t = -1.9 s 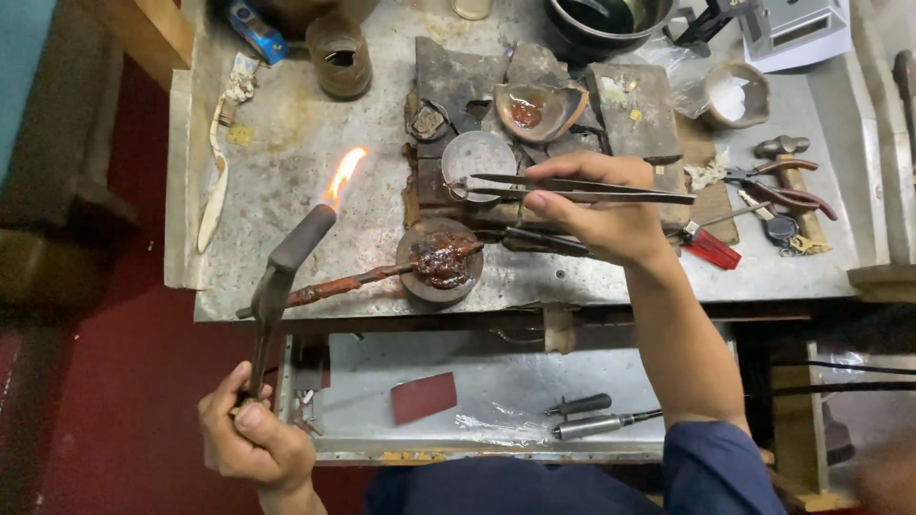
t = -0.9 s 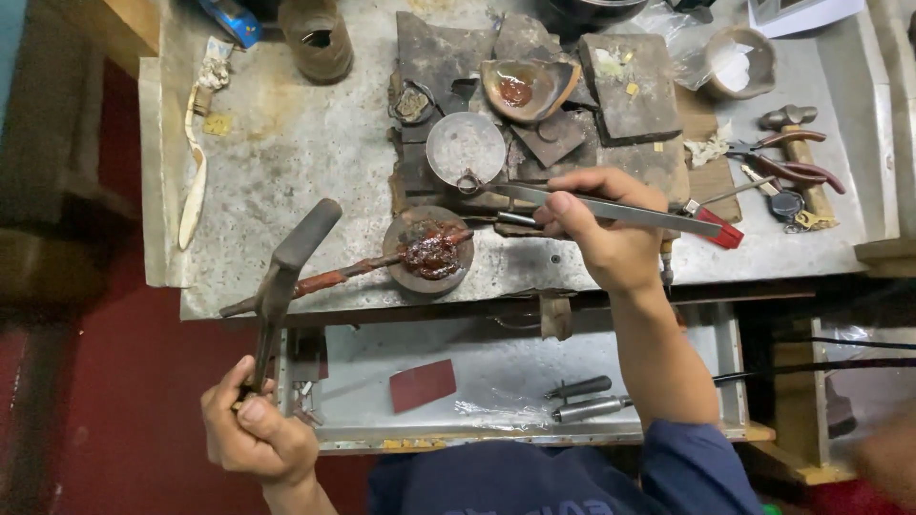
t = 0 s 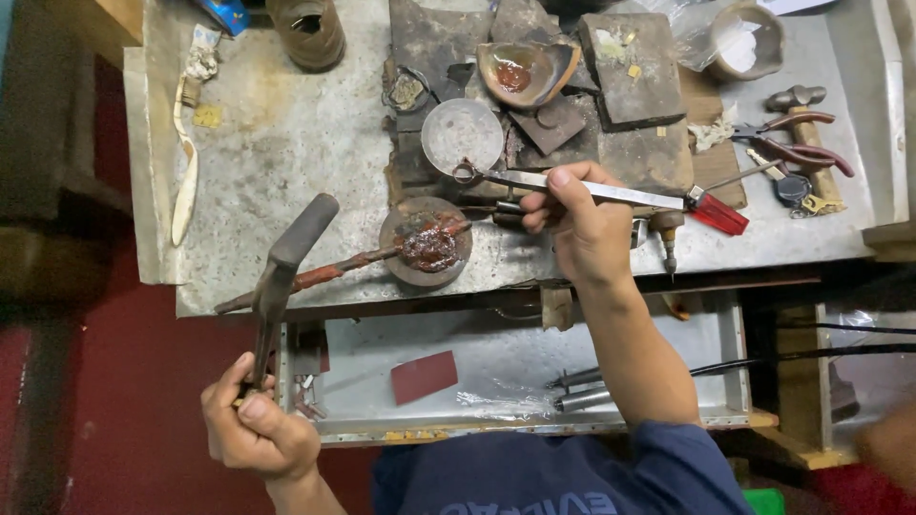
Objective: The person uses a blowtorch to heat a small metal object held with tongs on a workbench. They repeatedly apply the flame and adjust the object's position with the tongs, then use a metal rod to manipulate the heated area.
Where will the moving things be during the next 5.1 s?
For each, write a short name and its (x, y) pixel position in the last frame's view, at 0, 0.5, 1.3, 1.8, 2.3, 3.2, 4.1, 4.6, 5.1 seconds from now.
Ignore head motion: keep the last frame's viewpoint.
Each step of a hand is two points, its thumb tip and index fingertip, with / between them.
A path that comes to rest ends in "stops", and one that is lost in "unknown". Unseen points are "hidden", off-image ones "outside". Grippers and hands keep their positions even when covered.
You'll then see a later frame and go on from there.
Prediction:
gas blowtorch: (272, 298) (335, 350) (336, 346) (336, 349) (340, 353) (331, 343) (354, 346) (352, 342) (335, 338)
long metal tweezers (tongs): (590, 189) (583, 236) (571, 261) (572, 264) (569, 251) stops
small metal ring: (467, 173) (452, 225) (435, 248) (437, 249) (439, 247) stops
left hand: (239, 399)/(242, 360) (244, 422)/(266, 387) (233, 430)/(258, 392) (231, 434)/(254, 398) (237, 436)/(258, 396) (228, 433)/(250, 394) (249, 420)/(266, 385) (251, 417)/(269, 383) (231, 427)/(253, 390)
right hand: (555, 173)/(552, 185) (536, 227)/(533, 220) (517, 260)/(521, 246) (518, 261)/(523, 248) (519, 245)/(520, 242) stops

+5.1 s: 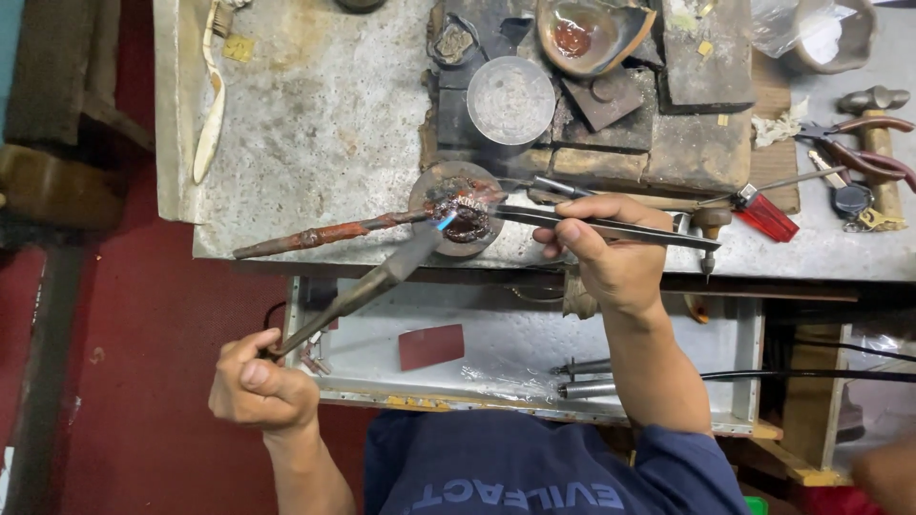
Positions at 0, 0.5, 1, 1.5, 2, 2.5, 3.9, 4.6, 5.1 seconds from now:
gas blowtorch: (353, 295) (363, 299) (370, 302) (304, 295) (183, 251) outside outside stops
long metal tweezers (tongs): (605, 227) (604, 227) (606, 226) (607, 221) (611, 218) (652, 207) (642, 170) (346, 106) (406, 47)
small metal ring: (471, 206) (468, 208) (471, 207) (470, 204) (472, 204) (469, 202) hidden (425, 196) (454, 210)
left hand: (241, 371)/(264, 337) (250, 365)/(274, 334) (253, 366)/(277, 334) (202, 372)/(238, 341) (97, 363)/(142, 315) outside (551, 216)/(551, 170) (387, 136)/(373, 109) (444, 147)/(429, 146)
right hand: (562, 222)/(560, 214) (561, 221)/(560, 215) (561, 220)/(561, 215) (568, 216)/(564, 211) (571, 213)/(568, 210) (604, 198)/(598, 186) (559, 212)/(574, 185) (802, 198)/(793, 189) (814, 176)/(823, 168)

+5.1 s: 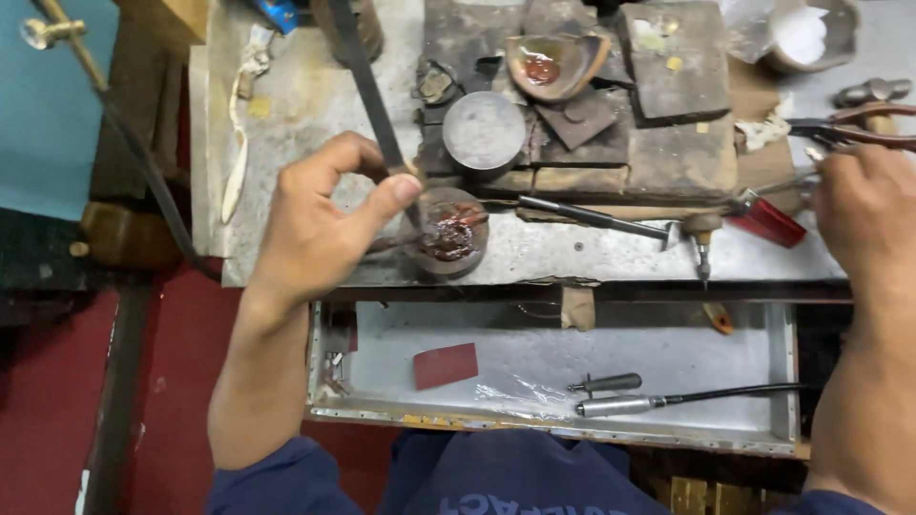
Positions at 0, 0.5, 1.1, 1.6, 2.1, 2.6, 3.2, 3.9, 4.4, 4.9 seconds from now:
long metal tweezers (tongs): (375, 107) (372, 195) (351, 221) (348, 225) (305, 153) (292, 239) (327, 215) (341, 163) (354, 162) (281, 179)
small metal ring: (428, 237) (438, 237) (437, 243) (438, 241) (434, 236) (444, 232) (447, 235) (449, 237) (447, 243) (428, 239)
thin metal rod: (784, 185) (696, 238) (516, 347) (517, 346) (544, 328) (537, 335) (532, 335) (541, 347) (533, 337) (551, 307)
left hand: (413, 185)/(404, 185) (425, 230)/(413, 219) (422, 244)/(410, 229) (423, 243)/(411, 233) (386, 206)/(379, 197) (408, 238)/(393, 230) (429, 230)/(409, 230) (427, 220)/(404, 223) (430, 222)/(407, 229) (383, 221)/(368, 219)
right hand: (820, 180)/(829, 171) (776, 266)/(753, 262) (499, 345)/(494, 327) (496, 337)/(492, 321) (510, 319)/(521, 309) (497, 322)/(510, 311) (507, 319)/(501, 310) (518, 327)/(509, 323) (514, 319)/(506, 318) (516, 294)/(529, 287)

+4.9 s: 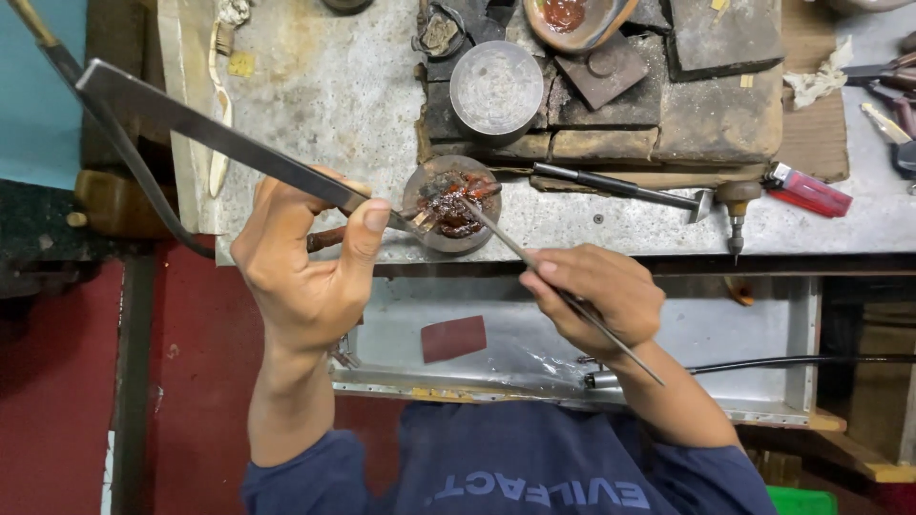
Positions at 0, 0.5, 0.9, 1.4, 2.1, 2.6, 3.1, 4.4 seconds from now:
long metal tweezers (tongs): (250, 153) (220, 157) (202, 152) (251, 200) (250, 170) (268, 128) (277, 141) (275, 119)
thin metal rod: (563, 290) (555, 281) (545, 278) (562, 321) (558, 334) (544, 333) (546, 336) (555, 329)
left hand: (373, 200)/(356, 197) (362, 204)/(341, 198) (355, 201)/(338, 192) (382, 227)/(371, 214) (384, 218)/(372, 202) (374, 190)/(366, 191) (390, 201)/(382, 203) (392, 184)/(384, 186)
right hand: (525, 275)/(539, 268) (520, 269)/(534, 263) (517, 270)/(530, 265) (526, 315)/(536, 304) (524, 324)/(530, 315) (510, 320)/(513, 312) (512, 322)/(511, 312) (523, 312)/(518, 303)

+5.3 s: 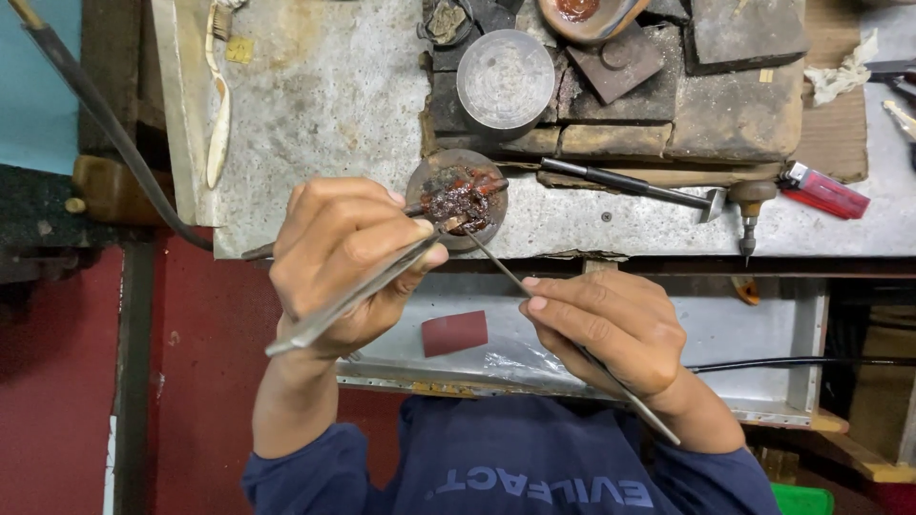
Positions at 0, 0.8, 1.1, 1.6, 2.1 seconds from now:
long metal tweezers (tongs): (361, 292) (309, 245) (323, 239) (288, 202) (295, 204)
thin metal rod: (571, 335) (561, 340) (552, 340) (559, 346) (606, 342)
left hand: (443, 251)/(426, 229) (432, 233)/(411, 220) (435, 225)/(414, 221) (420, 213)/(398, 209) (386, 205)/(363, 197)
right hand: (533, 317)/(531, 304) (529, 318)/(527, 312) (527, 319)/(520, 308) (537, 331)/(535, 318) (547, 295)/(560, 289)

